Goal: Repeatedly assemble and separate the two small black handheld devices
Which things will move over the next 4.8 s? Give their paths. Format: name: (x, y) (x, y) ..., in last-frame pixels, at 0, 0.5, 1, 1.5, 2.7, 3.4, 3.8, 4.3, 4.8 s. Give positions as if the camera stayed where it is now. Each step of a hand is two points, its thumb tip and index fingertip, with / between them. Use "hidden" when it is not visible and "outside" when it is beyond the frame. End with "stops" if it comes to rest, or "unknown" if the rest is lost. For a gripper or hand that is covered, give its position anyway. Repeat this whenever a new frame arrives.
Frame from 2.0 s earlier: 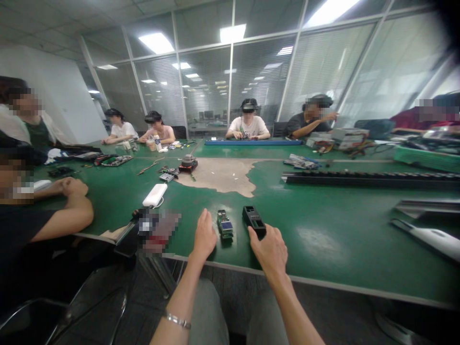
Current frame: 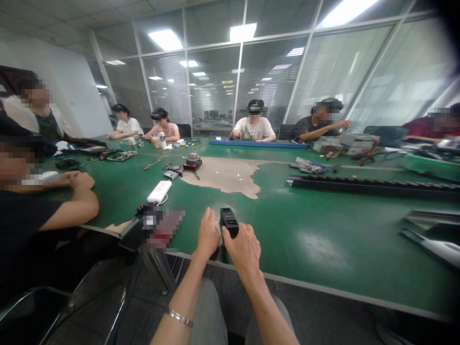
black handheld device casing: (229, 221) (230, 223) (236, 213) (263, 219) (260, 225) (238, 215) (235, 215) (232, 222) (233, 221)
left hand: (214, 226)/(214, 211) (215, 226)/(216, 210) (214, 227)/(216, 210) (215, 227)/(217, 211) (234, 243)/(233, 220) (232, 239)/(231, 221) (230, 239)/(232, 223) (227, 240)/(228, 219) (227, 240)/(227, 219)
right hand: (228, 228)/(236, 230) (229, 231)/(237, 233) (236, 221)/(243, 220) (263, 226)/(270, 226) (259, 231)/(267, 232) (236, 222)/(244, 223) (232, 221)/(240, 225) (230, 229)/(239, 233) (230, 227)/(239, 231)

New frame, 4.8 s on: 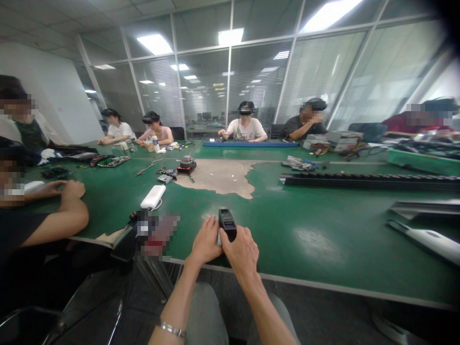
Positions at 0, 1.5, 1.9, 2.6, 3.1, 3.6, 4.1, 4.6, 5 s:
black handheld device casing: (228, 223) (253, 226) (246, 220) (229, 222) (228, 225) (237, 211) (249, 224) (249, 226) (243, 220)
right hand: (225, 230)/(234, 234) (249, 233)/(264, 231) (246, 227)/(253, 230) (227, 227)/(235, 231) (227, 233)/(236, 237) (237, 221)/(244, 224) (249, 231)/(258, 236) (249, 233)/(258, 238) (244, 226)/(251, 233)

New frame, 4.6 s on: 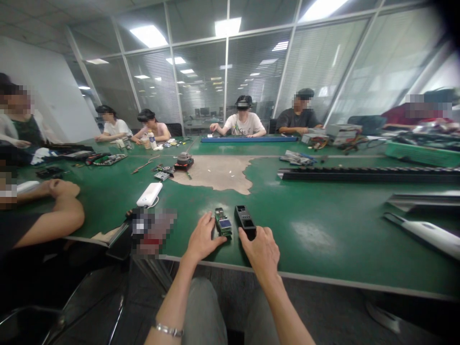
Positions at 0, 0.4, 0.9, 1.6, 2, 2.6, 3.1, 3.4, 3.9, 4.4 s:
black handheld device casing: (245, 221) (239, 216) (225, 215) (224, 221) (224, 219) (245, 219) (244, 221) (244, 221) (230, 211) (227, 213)
left hand: (227, 239)/(219, 216) (226, 239)/(221, 218) (224, 237)/(221, 220) (216, 239)/(216, 216) (220, 239)/(218, 217) (228, 239)/(219, 217) (228, 239)/(221, 217) (228, 239)/(221, 218) (226, 237)/(221, 219) (223, 237)/(222, 221)
right hand: (244, 229)/(254, 234) (239, 222)/(247, 228) (224, 220)/(233, 225) (221, 230)/(232, 233) (222, 223)/(230, 227) (244, 225)/(252, 227) (242, 229)/(253, 231) (243, 227)/(251, 227) (229, 218)/(236, 217) (225, 218)/(232, 221)

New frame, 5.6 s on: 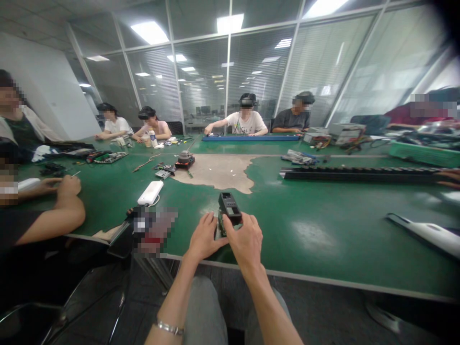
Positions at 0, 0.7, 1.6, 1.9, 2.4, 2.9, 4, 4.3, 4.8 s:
black handheld device casing: (230, 209) (250, 219) (244, 216) (231, 212) (225, 216) (225, 220) (244, 211) (250, 220) (251, 220)
right hand: (228, 216)/(236, 217) (248, 226)/(256, 226) (245, 223)/(251, 223) (233, 219)/(239, 216) (223, 221)/(231, 217) (225, 226)/(232, 222) (243, 217)/(252, 212) (249, 224)/(258, 219) (248, 226)/(263, 220)

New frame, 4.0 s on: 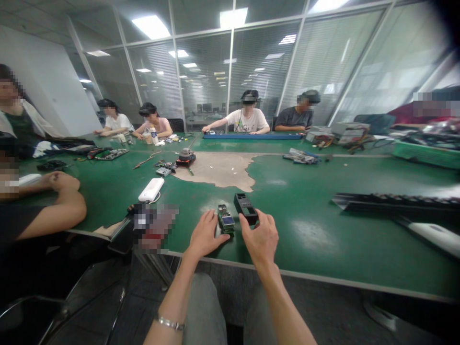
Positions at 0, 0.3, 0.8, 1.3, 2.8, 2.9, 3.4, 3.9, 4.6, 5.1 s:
black handheld device casing: (246, 209) (251, 218) (252, 218) (251, 218) (224, 218) (224, 219) (224, 215) (253, 214) (256, 218) (250, 215)
left hand: (229, 237)/(221, 215) (229, 236)/(221, 216) (228, 236)/(221, 215) (228, 236)/(220, 216) (220, 237)/(216, 213) (219, 236)/(216, 213) (224, 239)/(220, 215) (230, 240)/(217, 213) stops
right hand: (244, 215)/(253, 210) (250, 222)/(259, 217) (249, 224)/(264, 219) (250, 225)/(261, 221) (223, 228)/(232, 222) (222, 229)/(233, 221) (222, 219)/(230, 214) (253, 220)/(262, 216) (253, 225)/(267, 219) (251, 222)/(259, 217)

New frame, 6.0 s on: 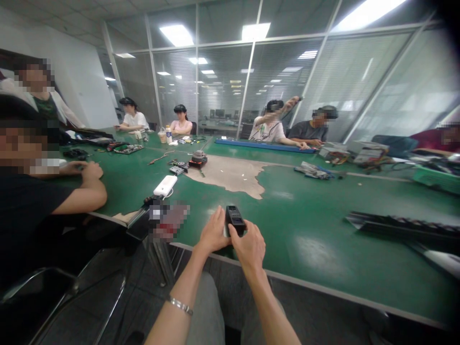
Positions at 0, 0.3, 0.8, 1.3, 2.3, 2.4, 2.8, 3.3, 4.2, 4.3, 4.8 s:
black handheld device casing: (235, 220) (236, 223) (236, 223) (249, 211) (263, 222) (264, 222) (264, 222) (262, 221) (240, 212) (239, 214) (237, 220)
left hand: (233, 237)/(226, 210) (229, 237)/(226, 211) (231, 235)/(229, 215) (238, 240)/(229, 215) (240, 235)/(230, 215) (241, 235)/(230, 215) (241, 235)/(232, 216) (240, 236)/(233, 216) (237, 236)/(232, 216) (236, 237)/(231, 214) (233, 235)/(229, 211)
right hand: (235, 226)/(243, 221) (232, 230)/(245, 222) (234, 228)/(243, 224) (249, 218)/(257, 212) (259, 229)/(270, 225) (259, 228)/(272, 224) (261, 227)/(272, 224) (260, 226)/(270, 225) (240, 216)/(247, 216) (238, 216)/(244, 216) (236, 225)/(243, 223)

